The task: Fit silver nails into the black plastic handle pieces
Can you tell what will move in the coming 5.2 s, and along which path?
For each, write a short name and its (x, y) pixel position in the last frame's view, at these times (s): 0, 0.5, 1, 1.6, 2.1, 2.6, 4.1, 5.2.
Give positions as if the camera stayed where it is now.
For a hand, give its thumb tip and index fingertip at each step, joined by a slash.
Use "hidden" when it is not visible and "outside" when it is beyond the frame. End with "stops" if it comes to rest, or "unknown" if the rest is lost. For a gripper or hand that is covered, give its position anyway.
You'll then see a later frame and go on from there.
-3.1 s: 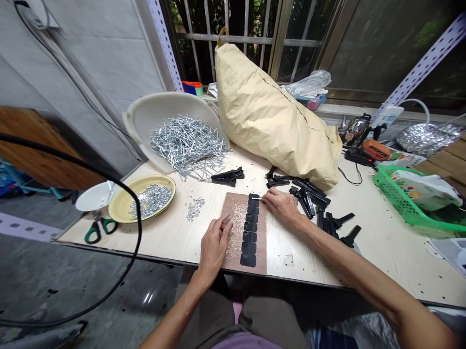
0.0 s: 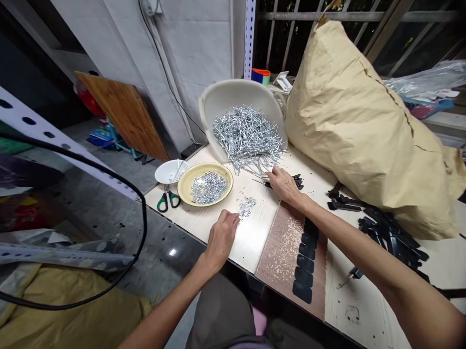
black plastic handle with nail: (277, 186) (310, 231) (319, 253) (336, 265) (335, 267) (329, 262) (344, 246) (360, 248)
left hand: (238, 220)/(241, 217) (245, 218)/(245, 220) (278, 232)/(273, 230) (294, 240)/(288, 231) (296, 241)/(291, 235) (292, 239)/(288, 233) (286, 236)/(277, 220) (286, 237)/(277, 221)
right hand: (273, 179)/(267, 174) (295, 220)/(285, 212) (295, 243)/(283, 231) (310, 252)/(302, 245) (308, 252)/(306, 251) (303, 247)/(300, 245) (328, 239)/(322, 242) (342, 231)/(339, 233)

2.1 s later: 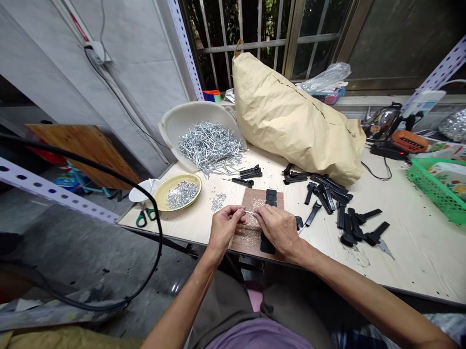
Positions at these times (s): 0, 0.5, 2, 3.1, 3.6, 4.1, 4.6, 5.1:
black plastic handle with nail: (280, 220) (276, 218) (292, 204) (305, 203) (319, 226) (330, 237) stops
black plastic handle with nail: (242, 181) (242, 181) (242, 181) (242, 181) (242, 181) (242, 183) (245, 181) (254, 203)
left hand: (245, 209)/(245, 208) (244, 210)/(244, 208) (247, 213)/(241, 204) (247, 213)/(241, 204) (246, 213)/(241, 204) (226, 210)/(228, 203) (221, 209)/(221, 211) (218, 200)/(221, 205)
right hand: (257, 215)/(259, 217) (254, 213)/(255, 214) (278, 205)/(278, 210) (289, 197)/(289, 200) (303, 222)/(304, 226) (241, 182)/(242, 182) (234, 179)/(229, 176) (239, 202)/(232, 198)

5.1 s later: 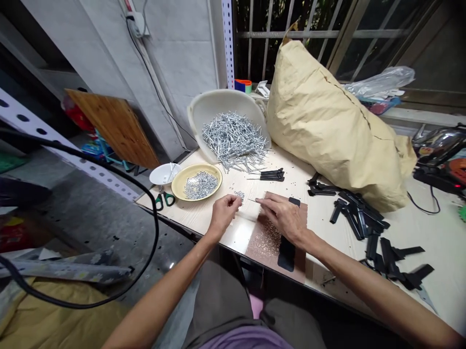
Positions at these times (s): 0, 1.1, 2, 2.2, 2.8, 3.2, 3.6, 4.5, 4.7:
black plastic handle with nail: (277, 209) (301, 227) (319, 225) (329, 217) (327, 212) (329, 236) (332, 222) (328, 240) (339, 251)
left hand: (241, 199)/(242, 204) (262, 209)/(261, 207) (274, 217)/(268, 203) (273, 218)/(265, 201) (272, 221)/(267, 205) stops
right hand: (265, 207)/(257, 201) (277, 214)/(278, 217) (293, 216)/(292, 215) (307, 207)/(306, 208) (313, 208)/(310, 210) (308, 226)/(306, 228) (308, 228)/(305, 229) (305, 238)/(303, 241) (320, 247)/(318, 246)

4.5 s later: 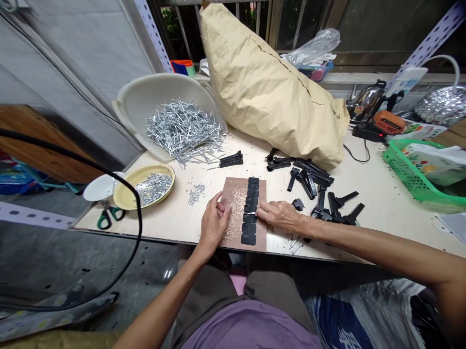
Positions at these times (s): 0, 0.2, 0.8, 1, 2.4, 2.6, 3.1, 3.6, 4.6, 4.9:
black plastic handle with nail: (315, 215) (315, 215) (320, 223) (422, 237) hidden hidden hidden hidden hidden hidden
black plastic handle with nail: (310, 237) (310, 237) (342, 246) outside hidden hidden hidden hidden hidden hidden
black plastic handle with nail: (282, 210) (289, 217) (318, 220) (422, 225) hidden hidden hidden hidden hidden hidden
black plastic handle with nail: (231, 163) (231, 163) (231, 163) (231, 163) (230, 162) (235, 166) (241, 201) (255, 207) (256, 213) (260, 216)
left hand: (228, 208)/(223, 193) (229, 208)/(223, 193) (231, 208)/(225, 193) (233, 207)/(227, 192) (200, 203)/(204, 203) (199, 200)/(203, 202) (207, 194)/(207, 196) (215, 200)/(218, 196) (220, 202)/(222, 199) (225, 204)/(226, 203)
right hand: (262, 214)/(263, 217) (273, 219)/(274, 218) (299, 213)/(301, 214) (380, 201)/(379, 202) (217, 162)/(217, 163) (224, 166)/(218, 164) (223, 200)/(216, 197) (231, 204)/(230, 202) (231, 206)/(233, 206) (235, 207)/(239, 212)

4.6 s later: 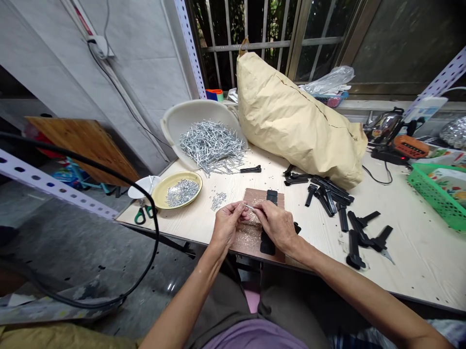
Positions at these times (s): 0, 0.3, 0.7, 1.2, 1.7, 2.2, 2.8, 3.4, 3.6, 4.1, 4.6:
black plastic handle with nail: (279, 219) (282, 223) (282, 221) (298, 208) (299, 205) (300, 227) (298, 211) (296, 222) (299, 202) (326, 239) (326, 239)
left hand: (247, 206)/(247, 204) (251, 209)/(250, 209) (251, 206)/(250, 207) (257, 210)/(252, 201) (252, 213)/(247, 203) (251, 213)/(245, 203) (251, 212)/(245, 203) (250, 212)/(245, 204) (250, 212)/(245, 203) (248, 213)/(247, 204) (221, 214)/(223, 206)
right hand: (256, 211)/(256, 212) (258, 212)/(261, 218) (259, 211)/(258, 212) (278, 201)/(277, 203) (281, 207)/(281, 210) (281, 217)/(278, 222) (281, 211)/(280, 217) (278, 216)/(277, 220) (280, 206)/(279, 211) (289, 200)/(290, 201) (239, 175)/(236, 175)

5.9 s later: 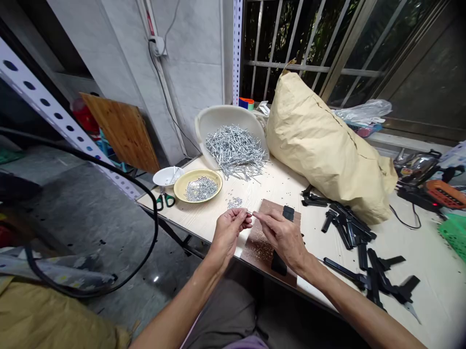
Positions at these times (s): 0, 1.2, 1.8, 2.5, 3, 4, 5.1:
black plastic handle with nail: (282, 229) (299, 228) (304, 242) (302, 238) (303, 243) stops
left hand: (250, 211)/(247, 213) (275, 205)/(269, 210) (277, 218)/(275, 222) (278, 217)/(274, 224) (275, 218)/(272, 226) (280, 218)/(272, 225) (280, 221)/(271, 226)
right hand: (264, 225)/(253, 214) (285, 217)/(278, 215) (286, 229)/(284, 228) (283, 232)/(282, 231) (282, 232)/(283, 231) (286, 229)/(285, 232) (286, 231)/(282, 236)

